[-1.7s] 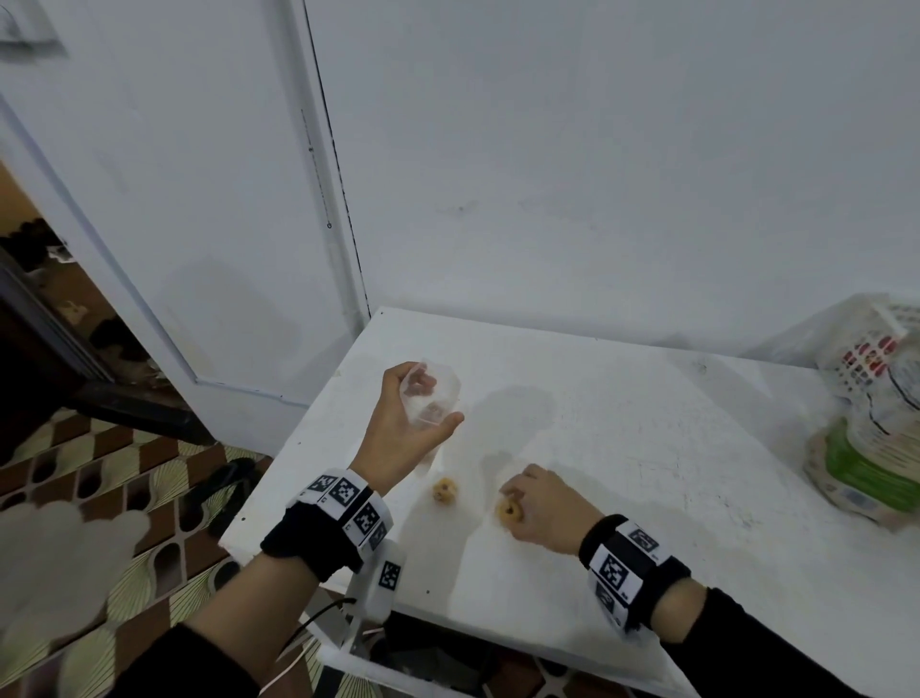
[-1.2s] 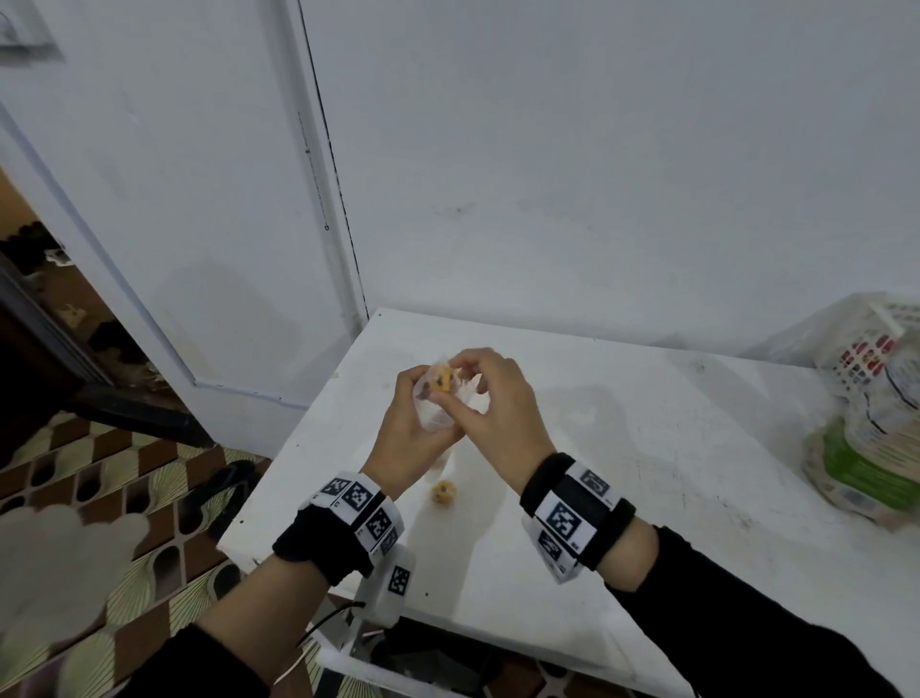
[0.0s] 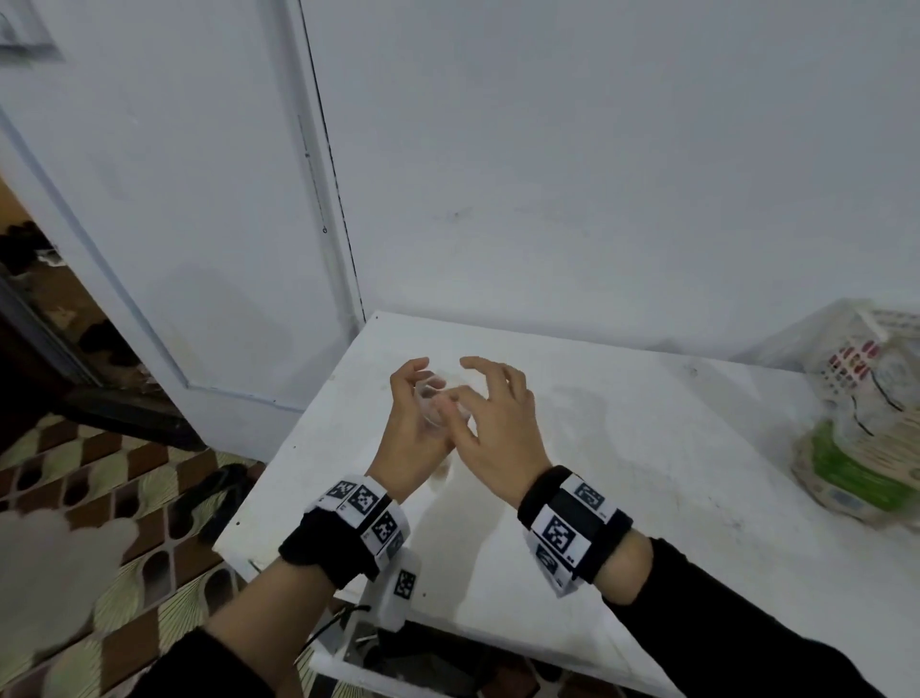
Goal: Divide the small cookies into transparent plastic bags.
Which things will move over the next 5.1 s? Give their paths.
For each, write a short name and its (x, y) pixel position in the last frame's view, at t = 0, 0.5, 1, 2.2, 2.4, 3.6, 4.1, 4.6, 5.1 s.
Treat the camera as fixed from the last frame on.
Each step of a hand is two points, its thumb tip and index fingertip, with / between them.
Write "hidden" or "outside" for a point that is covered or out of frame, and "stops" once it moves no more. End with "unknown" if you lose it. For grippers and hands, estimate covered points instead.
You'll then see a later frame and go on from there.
small transparent plastic bag: (436, 410) (467, 409) (515, 431) (596, 428) (597, 434) (680, 450) (885, 442) outside outside
beige and green stand-up pouch: (864, 442) (864, 442) (864, 442) (864, 442) (864, 442) (864, 442) (864, 442) outside outside
left hand: (467, 422)/(429, 364) (505, 437)/(443, 354) (512, 406)/(517, 381) (562, 376)/(560, 388) (573, 387)/(570, 399) (663, 412)/(665, 401) (870, 386)/(874, 383) outside/(878, 331) outside/(907, 343)
right hand: (444, 400)/(437, 405) (465, 424)/(473, 412) (529, 414)/(534, 392) (634, 385)/(627, 394) (628, 391)/(618, 395) (707, 417)/(705, 419) outside/(907, 422) outside outside

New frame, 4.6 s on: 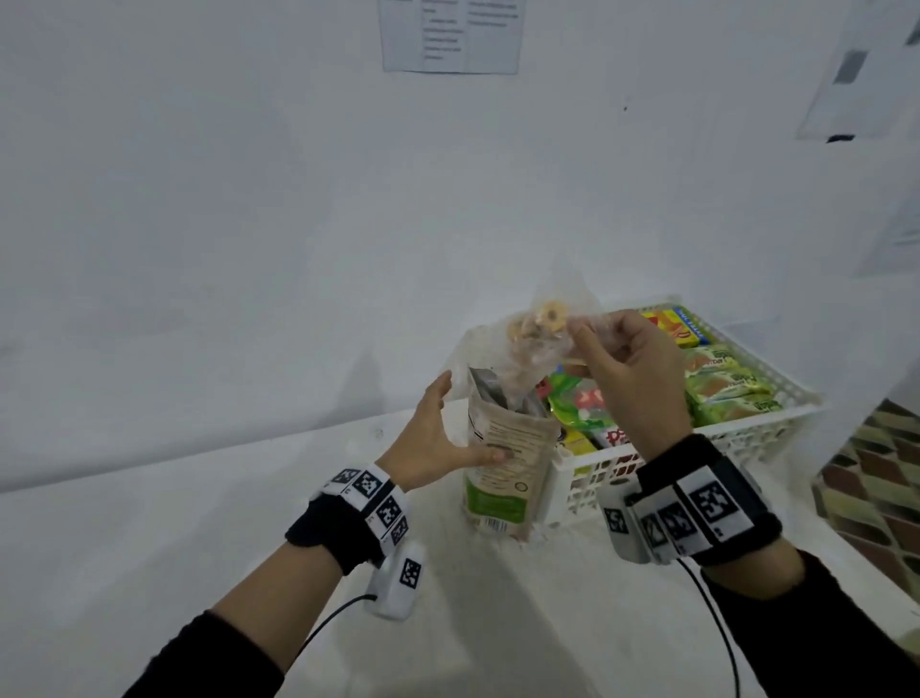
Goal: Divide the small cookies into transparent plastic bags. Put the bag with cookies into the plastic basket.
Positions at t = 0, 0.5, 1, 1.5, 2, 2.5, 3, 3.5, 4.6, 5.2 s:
small transparent plastic bag: (535, 340) (520, 356) hidden hidden hidden hidden hidden hidden hidden hidden
beige and green stand-up pouch: (509, 458) (507, 460) (500, 463) (498, 460) (497, 467) (479, 467) (432, 471) (402, 485) (407, 498) (409, 504)
left hand: (505, 456)/(451, 372) (515, 444)/(478, 374) (519, 438)/(490, 380) (515, 435)/(504, 393) (517, 461)/(486, 397) (493, 426)/(490, 398) (426, 434)/(418, 408) (385, 423)/(386, 414) (382, 430)/(386, 410) (369, 444)/(375, 421)
right hand: (578, 323)/(585, 344) (540, 359)/(537, 329) (486, 391)/(507, 420) (500, 383)/(510, 419) (486, 424)/(516, 454) (489, 437)/(512, 439) (430, 435)/(447, 387) (416, 432)/(415, 416) (415, 419)/(407, 406) (429, 430)/(420, 415)

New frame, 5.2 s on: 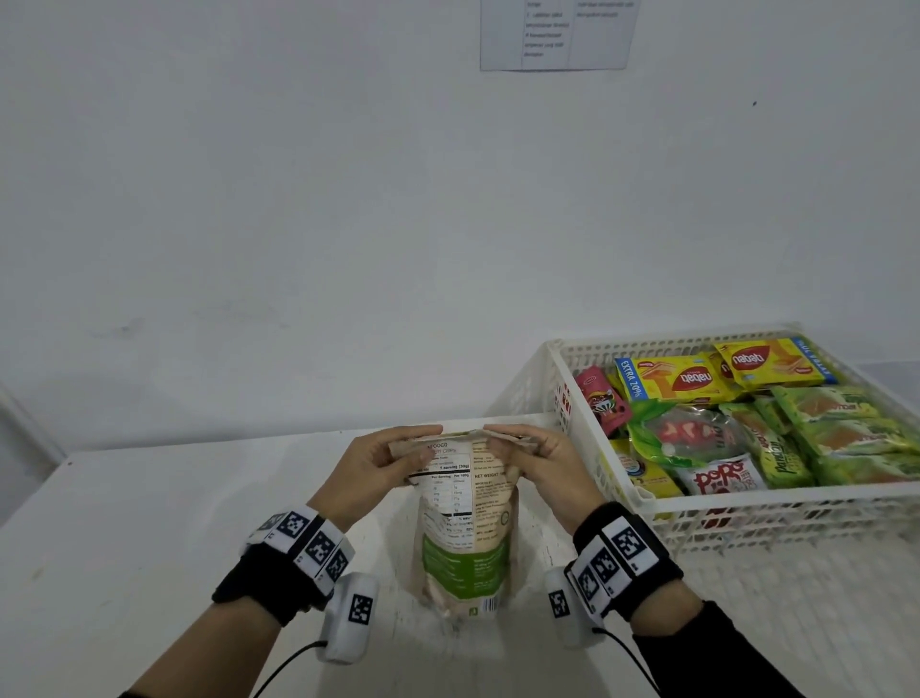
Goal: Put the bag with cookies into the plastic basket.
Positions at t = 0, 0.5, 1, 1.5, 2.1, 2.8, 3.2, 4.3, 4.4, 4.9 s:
beige and green stand-up pouch: (466, 521) (461, 529) (461, 528) (497, 499) (764, 312) (708, 447) (697, 454) (703, 456) (703, 457) (619, 480)
white plastic basket of snacks: (733, 436) (733, 436) (733, 436) (733, 436) (733, 436) (733, 436) (733, 436) (746, 446) (747, 448) (667, 468)
left hand: (430, 455)/(439, 432) (435, 472)/(433, 448) (439, 471)/(443, 452) (473, 517)/(469, 457) (606, 448)/(595, 426) (642, 471)/(600, 420) (642, 472)/(601, 420) (624, 454)/(605, 432) (629, 454)/(618, 434) (539, 479)/(537, 452)
right hand: (494, 449)/(486, 431) (499, 453)/(494, 438) (477, 507)/(483, 459) (501, 498)/(524, 451) (788, 348)/(779, 288) (727, 443)/(690, 426) (702, 439)/(675, 410) outside outside (871, 464)/(860, 463)

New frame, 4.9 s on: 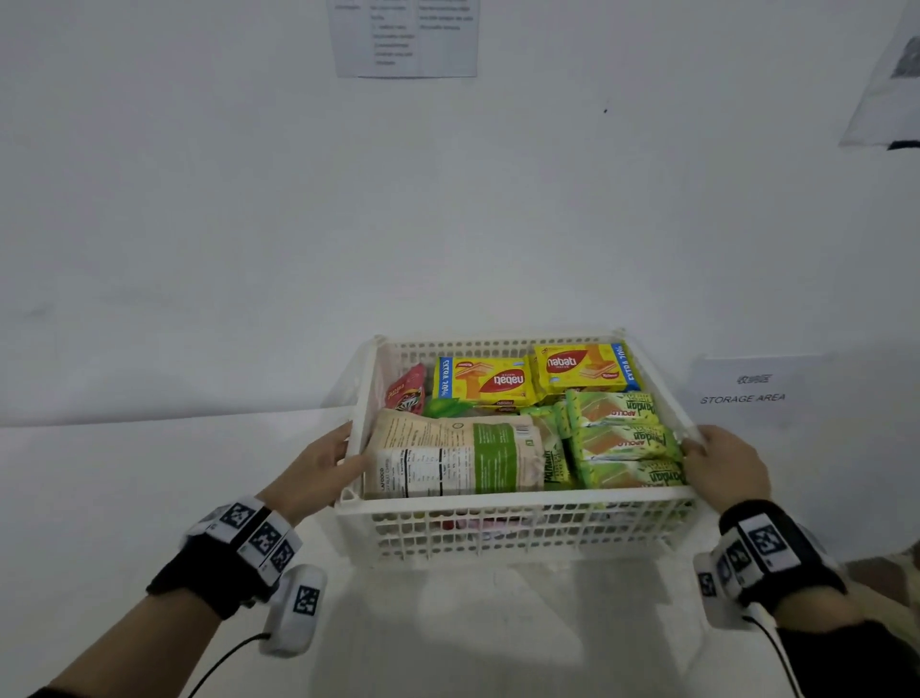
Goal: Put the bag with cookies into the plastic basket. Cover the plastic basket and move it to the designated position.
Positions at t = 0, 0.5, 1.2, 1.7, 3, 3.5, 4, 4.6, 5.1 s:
beige and green stand-up pouch: (457, 455) (218, 468) (170, 465) (172, 464) stops
white plastic basket of snacks: (515, 446) (297, 458) (245, 455) stops
translucent lattice basket cover: (683, 597) (683, 597) (683, 597) (683, 597) (633, 535) (553, 427) (270, 417) (236, 414) (239, 420)
left hand: (378, 452)/(386, 428) (108, 482)/(139, 456) (77, 467)/(73, 443) (80, 463)/(79, 439) (569, 557)/(497, 520) (414, 424)/(382, 375) (82, 473)/(50, 383) (39, 460)/(45, 423) (56, 453)/(72, 429)
right hand: (691, 444)/(689, 445) (469, 455)/(477, 452) (394, 445)/(404, 445) (393, 441)/(408, 439) (772, 533)/(784, 537) (750, 447)/(760, 447) (474, 423)/(461, 424) (393, 447)/(408, 448) (390, 440)/(408, 431)

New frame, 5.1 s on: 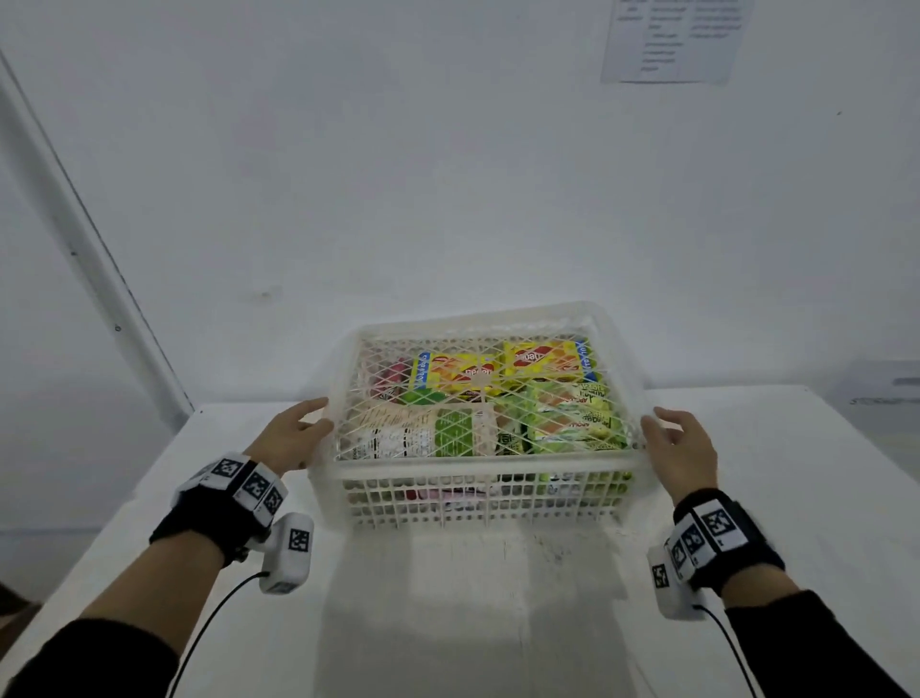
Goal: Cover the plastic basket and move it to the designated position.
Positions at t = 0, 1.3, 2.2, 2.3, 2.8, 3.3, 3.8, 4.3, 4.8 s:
beige and green stand-up pouch: (417, 433) (417, 433) (449, 448) (490, 455) (908, 592) outside outside outside outside
white plastic basket of snacks: (482, 427) (482, 427) (531, 443) (574, 454) outside outside outside outside outside
translucent lattice basket cover: (479, 397) (485, 416) (534, 418) (579, 428) outside outside outside outside outside
left hand: (330, 420)/(329, 400) (337, 416)/(331, 400) (370, 401)/(370, 399) (404, 404)/(404, 400) (763, 493)/(763, 497) outside outside outside outside
right hand: (646, 418)/(652, 412) (641, 415)/(639, 404) (702, 399)/(714, 438) (762, 414)/(765, 458) outside outside outside outside outside

